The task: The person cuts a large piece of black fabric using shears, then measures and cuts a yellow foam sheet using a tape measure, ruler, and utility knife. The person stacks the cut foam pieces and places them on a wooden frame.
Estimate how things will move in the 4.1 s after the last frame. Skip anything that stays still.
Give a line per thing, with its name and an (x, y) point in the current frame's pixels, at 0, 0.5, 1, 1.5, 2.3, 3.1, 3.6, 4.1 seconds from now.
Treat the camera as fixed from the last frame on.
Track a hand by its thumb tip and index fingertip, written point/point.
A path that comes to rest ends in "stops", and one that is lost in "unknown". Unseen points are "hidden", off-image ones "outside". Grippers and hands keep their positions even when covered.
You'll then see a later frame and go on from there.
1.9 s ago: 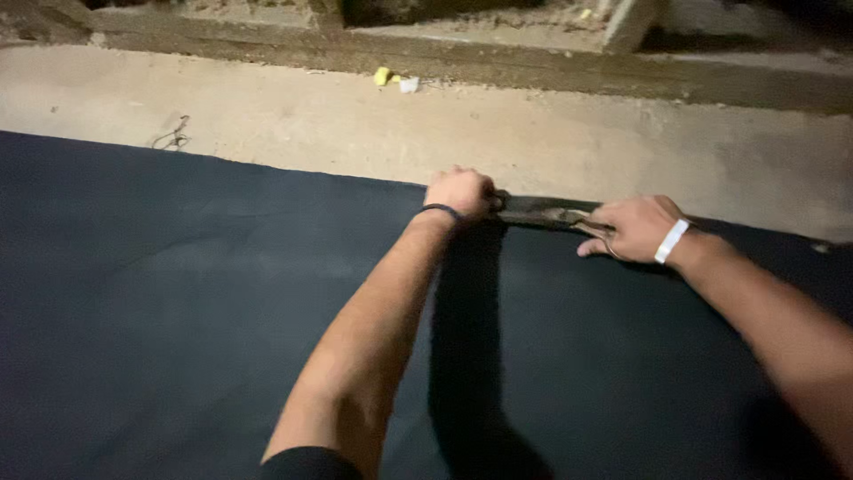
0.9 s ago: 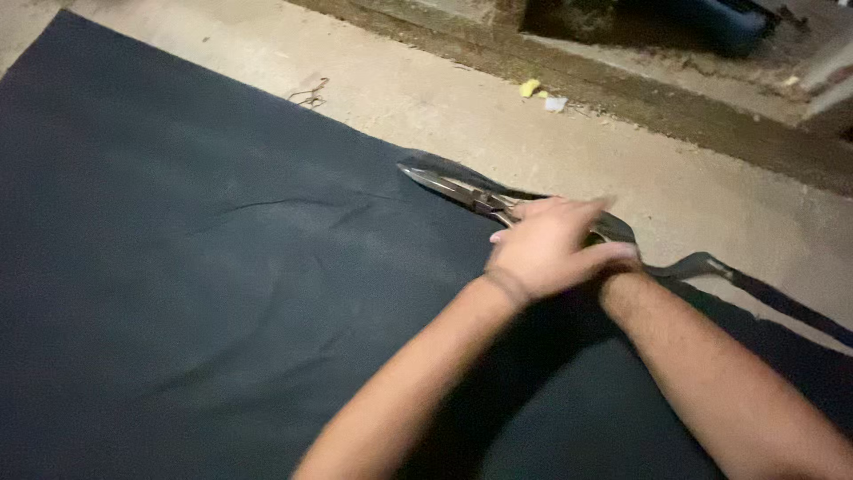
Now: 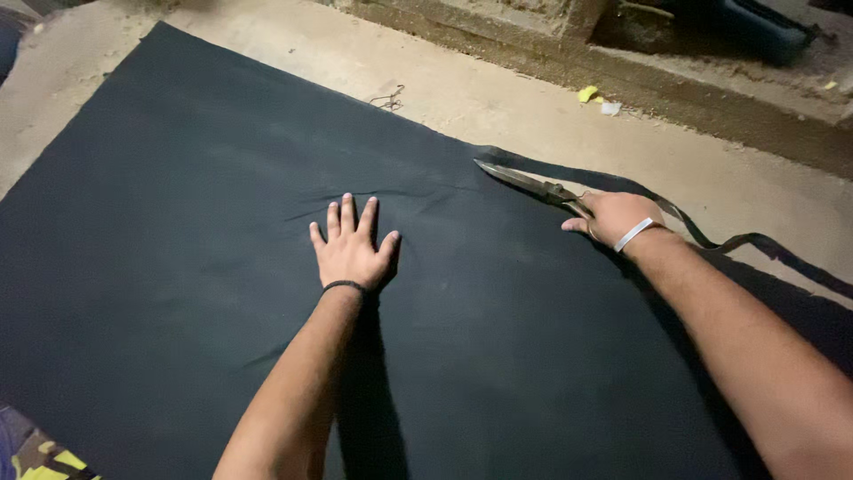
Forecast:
large metal shears: (546, 192) (551, 190) (552, 196) (543, 192) (447, 155) (348, 112) (359, 118) (355, 117)
large black fabric: (440, 307) (440, 307) (440, 307) (429, 286) (436, 297) (397, 295) stops
narrow black fabric strip: (686, 220) (686, 220) (686, 220) (686, 220) (616, 191) (521, 168) stops
left hand: (396, 233)/(370, 196) (397, 231)/(372, 196) (387, 241)/(370, 201) (441, 149)/(459, 135) (467, 127)/(465, 125) (250, 139)/(217, 106) (257, 145)/(221, 113) (249, 154)/(226, 117)
right hand: (561, 226)/(585, 207) (569, 230)/(593, 208) (567, 237)/(592, 211) (558, 225)/(582, 209) (454, 183)/(479, 174) (356, 142)/(379, 131) (363, 146)/(394, 134) (353, 142)/(383, 126)

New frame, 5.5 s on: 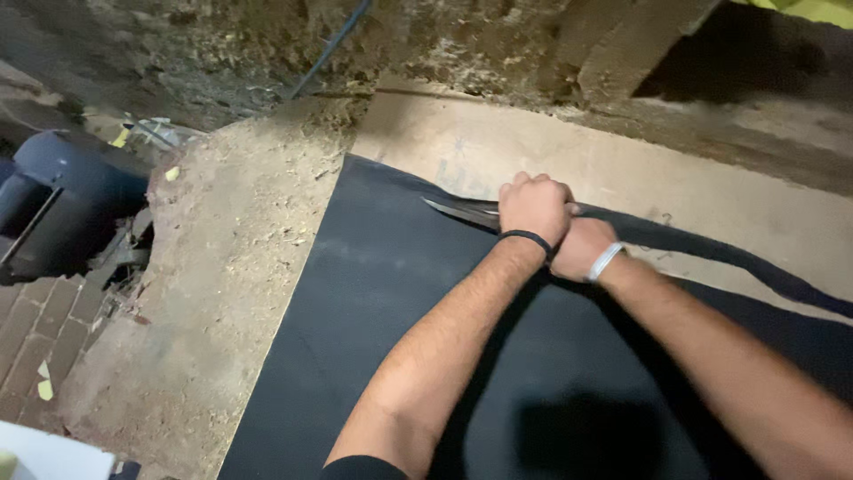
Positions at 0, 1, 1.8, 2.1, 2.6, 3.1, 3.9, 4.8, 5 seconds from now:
large metal shears: (482, 216) outside outside outside outside outside outside outside outside
large black fabric: (586, 380) (586, 380) (586, 380) (586, 380) (586, 380) (586, 380) (586, 380) outside hidden
narrow black fabric strip: (713, 249) (686, 395) (753, 409) (785, 436) outside outside outside hidden hidden
left hand: (573, 206)/(565, 203) (413, 426)/(423, 410) outside outside outside outside outside outside outside
right hand: (528, 251)/(539, 236) outside outside outside outside outside outside outside outside

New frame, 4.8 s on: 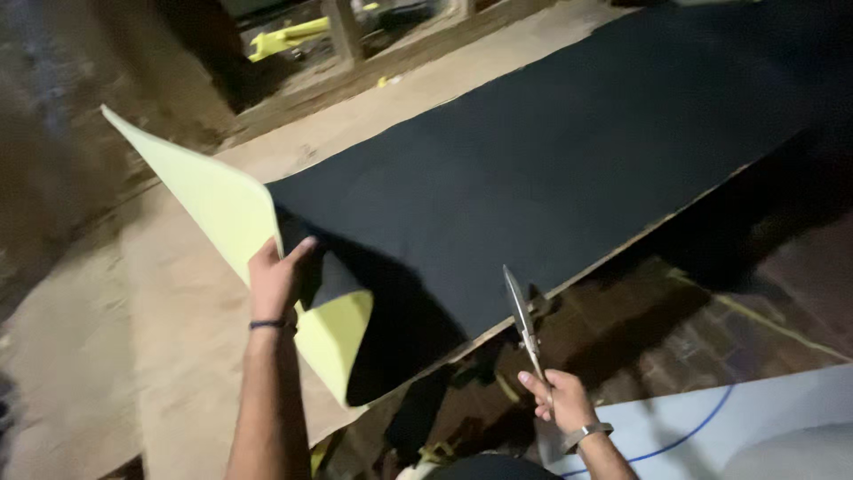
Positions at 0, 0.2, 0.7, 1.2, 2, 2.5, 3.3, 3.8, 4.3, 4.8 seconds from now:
large metal shears: (526, 333) (594, 324) (696, 276) (805, 190) outside outside outside (811, 94) (809, 104) outside
large black fabric: (546, 187) (596, 152) (662, 125) (693, 114) (621, 151) (638, 151) (623, 165) (582, 192) (586, 183) (597, 157)
long pale yellow foam sheet: (233, 227) (328, 174) (492, 83) (601, 64) (609, 102) (603, 108) (601, 111) (562, 131) (581, 127) (639, 109)
left hand: (310, 242)/(306, 240) (440, 181)/(432, 171) (625, 98)/(615, 85) (700, 86)/(690, 80) (684, 178)/(665, 154) (703, 173)/(673, 144) (705, 174)/(701, 176) (669, 214)/(659, 203) (695, 213)/(683, 215) (759, 184)/(719, 189)
right hand: (523, 372)/(538, 393) (587, 360)/(601, 383) (686, 304)/(693, 325) (785, 213)/(789, 235) outside outside outside (809, 119)/(822, 103) (802, 135)/(804, 131) outside

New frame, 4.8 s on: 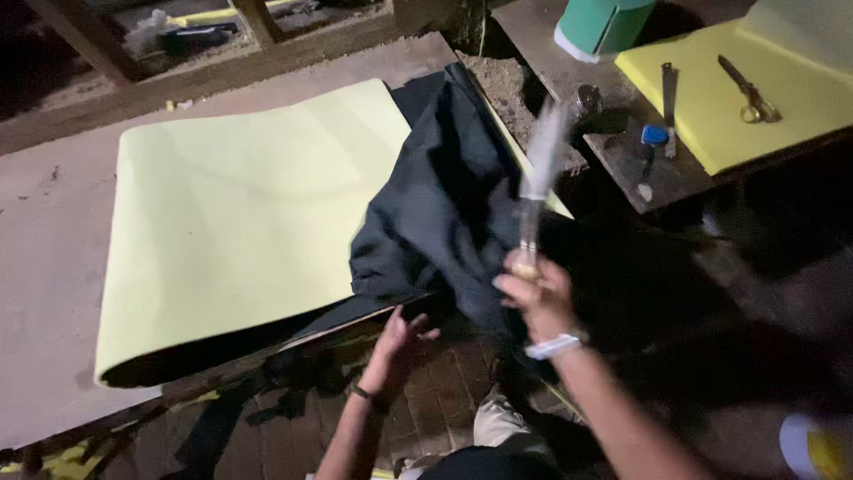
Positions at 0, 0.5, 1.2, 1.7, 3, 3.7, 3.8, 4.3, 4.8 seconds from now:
large metal shears: (532, 200) (320, 265) (332, 241) (222, 240) outside outside outside outside outside
large black fabric: (440, 213) (389, 255) (393, 243) (286, 273) (38, 374) (5, 397) (6, 405) outside outside
long pale yellow foam sheet: (233, 220) (192, 222) (222, 169) (55, 135) outside outside outside outside outside
left hand: (399, 324)/(402, 309) (231, 376)/(239, 371) (163, 339)/(130, 360) outside outside outside outside outside outside
right hand: (506, 285)/(512, 269) (319, 315)/(333, 316) (344, 278)/(353, 270) (249, 304)/(257, 290) outside outside/(11, 476) outside/(22, 468) outside outside

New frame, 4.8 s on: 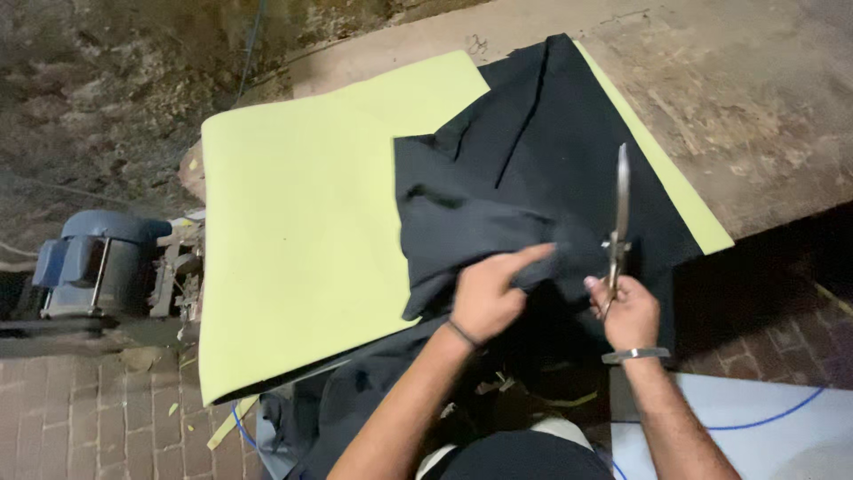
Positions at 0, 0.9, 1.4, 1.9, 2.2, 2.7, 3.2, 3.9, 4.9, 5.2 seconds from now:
large metal shears: (617, 240) (417, 211) stops
large black fabric: (520, 220) (526, 198) stops
left hand: (508, 291)/(531, 252) (501, 321)/(492, 287) (531, 262)/(522, 254) (679, 271)/(706, 256) (806, 261)/(802, 267) outside outside outside outside outside
right hand: (589, 279)/(593, 292) (421, 251)/(418, 235) (634, 313)/(635, 309) (804, 355)/(802, 349) outside outside outside outside outside outside

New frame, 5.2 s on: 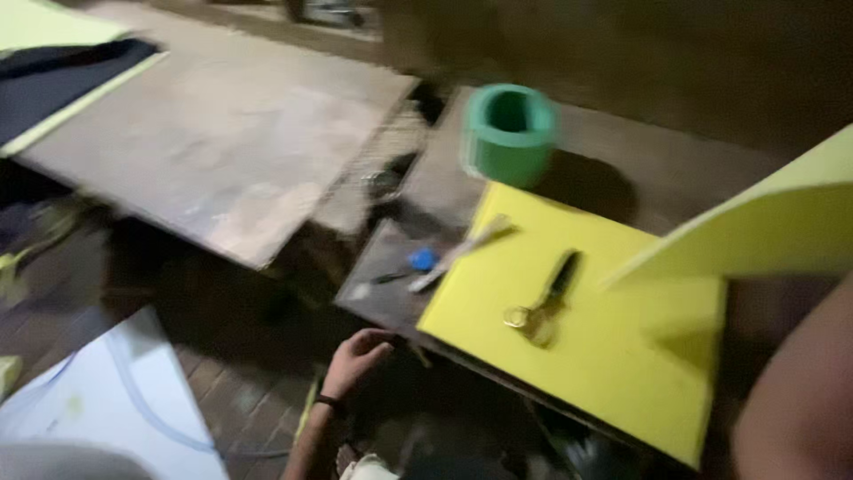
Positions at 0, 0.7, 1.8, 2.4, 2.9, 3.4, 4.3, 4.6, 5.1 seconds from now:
shorter pale yellow foam sheet: (766, 220) (277, 34) (219, 56) (209, 125) (243, 161) (240, 157) (190, 139) (191, 135) (184, 138)
left hand: (384, 346)/(386, 336) (115, 390)/(124, 383) (58, 18)/(82, 30) (54, 97)/(86, 105) (110, 161)/(115, 162) (90, 168)/(95, 166) (63, 158)/(65, 159) (61, 163)/(61, 162) (83, 153)/(83, 144)
right hand: outside (236, 90)/(246, 96) (254, 95)/(264, 83) (198, 177)/(218, 176) (231, 186)/(254, 188) (199, 186)/(221, 182) (108, 194)/(125, 174) (116, 193)/(115, 187) (101, 196)/(121, 186)

